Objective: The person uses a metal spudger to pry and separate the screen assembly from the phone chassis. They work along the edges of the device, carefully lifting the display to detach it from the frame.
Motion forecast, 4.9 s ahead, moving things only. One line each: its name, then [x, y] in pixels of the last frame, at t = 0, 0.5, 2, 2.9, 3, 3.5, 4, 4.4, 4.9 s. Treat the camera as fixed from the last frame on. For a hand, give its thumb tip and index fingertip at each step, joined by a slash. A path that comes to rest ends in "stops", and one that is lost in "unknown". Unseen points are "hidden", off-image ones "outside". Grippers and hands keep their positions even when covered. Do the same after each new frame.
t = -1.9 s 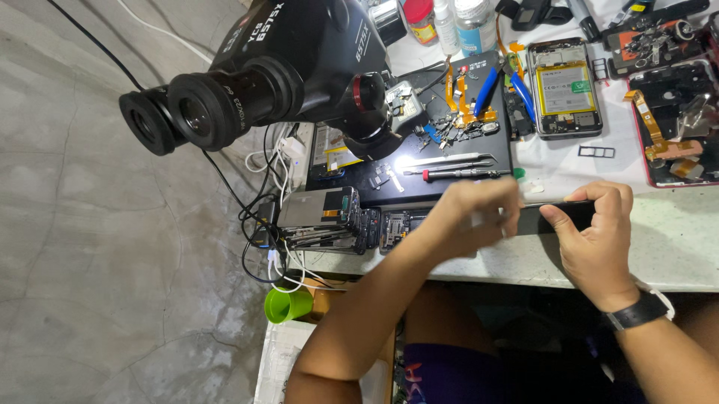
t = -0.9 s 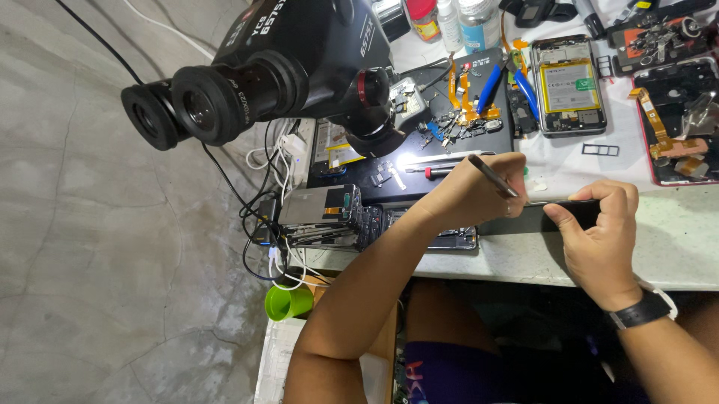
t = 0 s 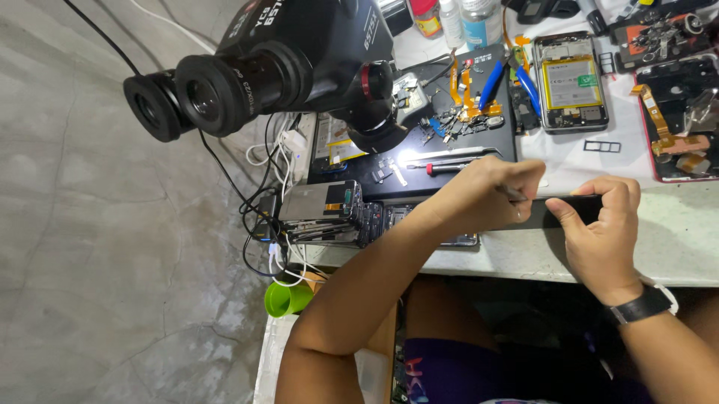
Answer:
metal spudger with knurled handle: [511, 193] [500, 172] [519, 204] [524, 182] [519, 164] [511, 152] [524, 190] [520, 158] [523, 160]
left hand: [525, 207]/[523, 194] [521, 205]/[516, 192] [531, 206]/[532, 198] [532, 202]/[525, 192] [531, 199]/[523, 189] [525, 197]/[519, 187] [534, 202]/[532, 194] [531, 200]/[528, 189] [535, 197]/[533, 178]

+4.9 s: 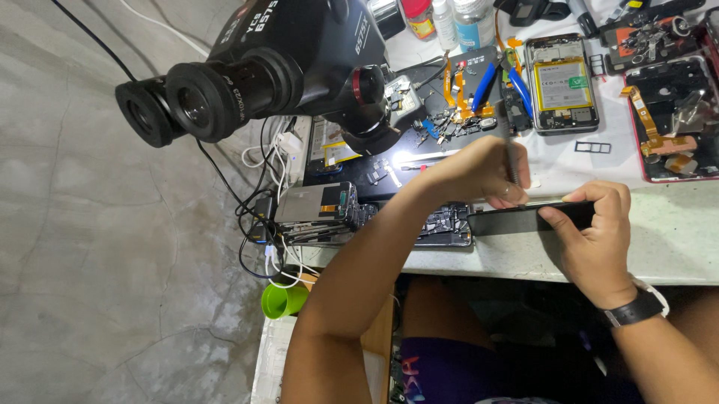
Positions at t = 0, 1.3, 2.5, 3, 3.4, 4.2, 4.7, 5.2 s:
thin black phone body: [532, 219] [542, 211] [538, 216] [545, 212] [547, 211] [552, 214] [539, 213] [545, 214]
metal spudger with knurled handle: [513, 165] [488, 191] [510, 204] [562, 178] [565, 180] [569, 184] [587, 182] [584, 188]
slim metal pry tool: [444, 165] [444, 165] [444, 165] [444, 165] [435, 132] [472, 180] [480, 202] [468, 204]
left hand: [525, 201]/[524, 182] [522, 202]/[513, 195] [520, 212]/[508, 198] [425, 168]/[429, 164] [440, 156]/[444, 160] [473, 182]/[467, 168] [469, 203]/[454, 192] [483, 202]/[470, 197]
right hand: [543, 210]/[576, 204] [551, 211]/[586, 215] [525, 218]/[529, 209] [537, 210]/[546, 209] [534, 204]/[544, 211] [534, 206]/[548, 211] [538, 204]/[545, 203] [539, 203]/[546, 204]

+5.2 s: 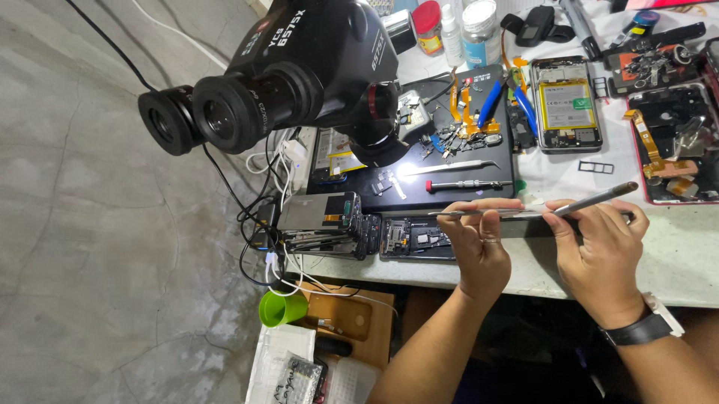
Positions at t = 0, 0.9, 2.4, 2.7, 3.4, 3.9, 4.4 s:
metal spudger with knurled handle: [592, 201] [610, 200] [611, 207] [614, 211] [616, 209] [610, 205] [616, 216]
slim metal pry tool: [477, 213] [498, 247] [497, 221] [502, 240] [491, 216] [482, 237] [473, 249]
left hand: [494, 212]/[480, 207] [529, 234]/[502, 235] [528, 219]/[502, 211] [535, 231]/[513, 232] [526, 216]/[501, 209] [511, 231]/[487, 229] [508, 236]/[484, 239]

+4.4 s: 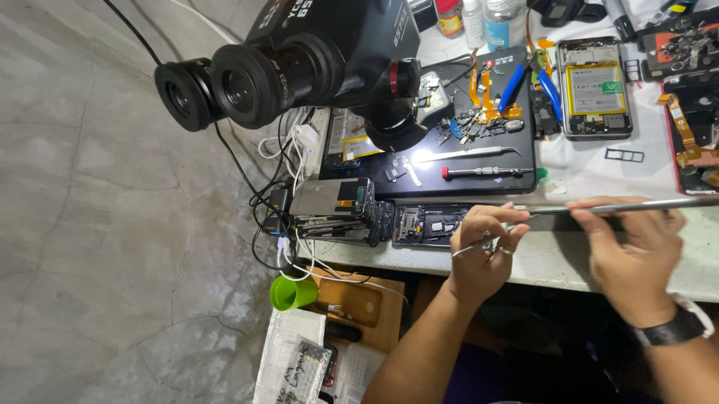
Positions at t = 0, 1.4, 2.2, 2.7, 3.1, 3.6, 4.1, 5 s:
slim metal pry tool: [491, 238] [526, 244] [513, 201] [498, 236] [502, 231] [512, 234] [541, 232] [505, 208]
left hand: [528, 225]/[504, 228] [553, 224]/[541, 224] [545, 205]/[520, 198] [531, 228]/[511, 230] [536, 224]/[513, 222] [543, 220]/[521, 219] [551, 220]/[543, 216] [531, 206]/[504, 199]

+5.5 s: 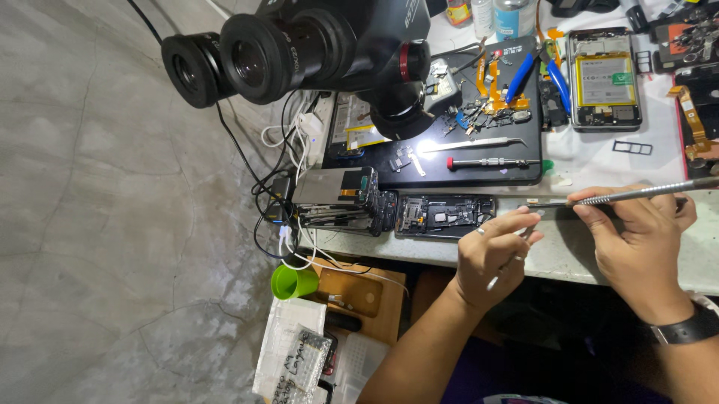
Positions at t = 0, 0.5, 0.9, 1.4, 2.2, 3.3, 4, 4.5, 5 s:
metal spudger with knurled handle: [645, 192] [643, 198] [645, 197] [609, 200] [623, 202] [624, 208] stops
slim metal pry tool: [511, 257] [511, 254] [519, 220] [510, 196] [491, 216] [477, 221] [475, 202] [473, 198] [475, 225]
left hand: [533, 236]/[519, 239] [538, 229]/[520, 235] [542, 212]/[524, 207] [538, 199]/[512, 187] [525, 210]/[498, 204] [515, 215]/[488, 211] [509, 203]/[486, 196] [507, 202]/[484, 195] [510, 219]/[485, 217]
right hand: [575, 209]/[575, 209] [575, 212]/[575, 212] [576, 212]/[576, 210] [560, 214]/[563, 211] [562, 210]/[565, 208] [560, 216]/[565, 213] stops

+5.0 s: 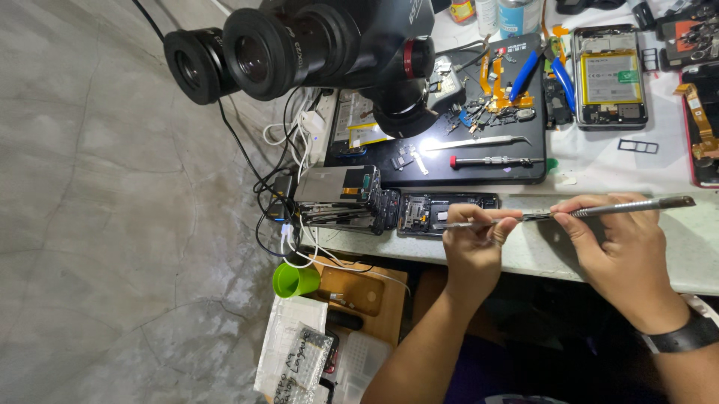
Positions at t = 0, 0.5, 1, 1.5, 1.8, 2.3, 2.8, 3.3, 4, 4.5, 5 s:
metal spudger with knurled handle: [627, 206] [623, 205] [622, 203] [621, 202] [623, 204] [618, 202] [618, 204] [618, 208] [622, 201] [633, 187] [628, 179]
slim metal pry tool: [477, 223] [468, 208] [471, 207] [473, 224] [479, 227] [471, 219] [477, 222] [515, 210] [515, 207] [519, 197] [523, 195]
left hand: [513, 218]/[487, 215] [504, 209]/[480, 201] [504, 207]/[480, 200] [509, 217]/[483, 214] [517, 219]/[491, 218] [508, 217]/[484, 211] [512, 221]/[488, 216] [529, 222]/[527, 204] [533, 217]/[532, 208] [533, 212]/[531, 205] [532, 210]/[531, 205]
right hand: [559, 217]/[566, 215] [559, 217]/[565, 215] [557, 216]/[565, 215] [559, 215]/[565, 214] [558, 216]/[565, 213] [557, 217]/[565, 215] [559, 219]/[566, 219] [558, 221]/[566, 218] [561, 218]/[564, 212] [569, 206]/[571, 205] [568, 200]/[568, 199]

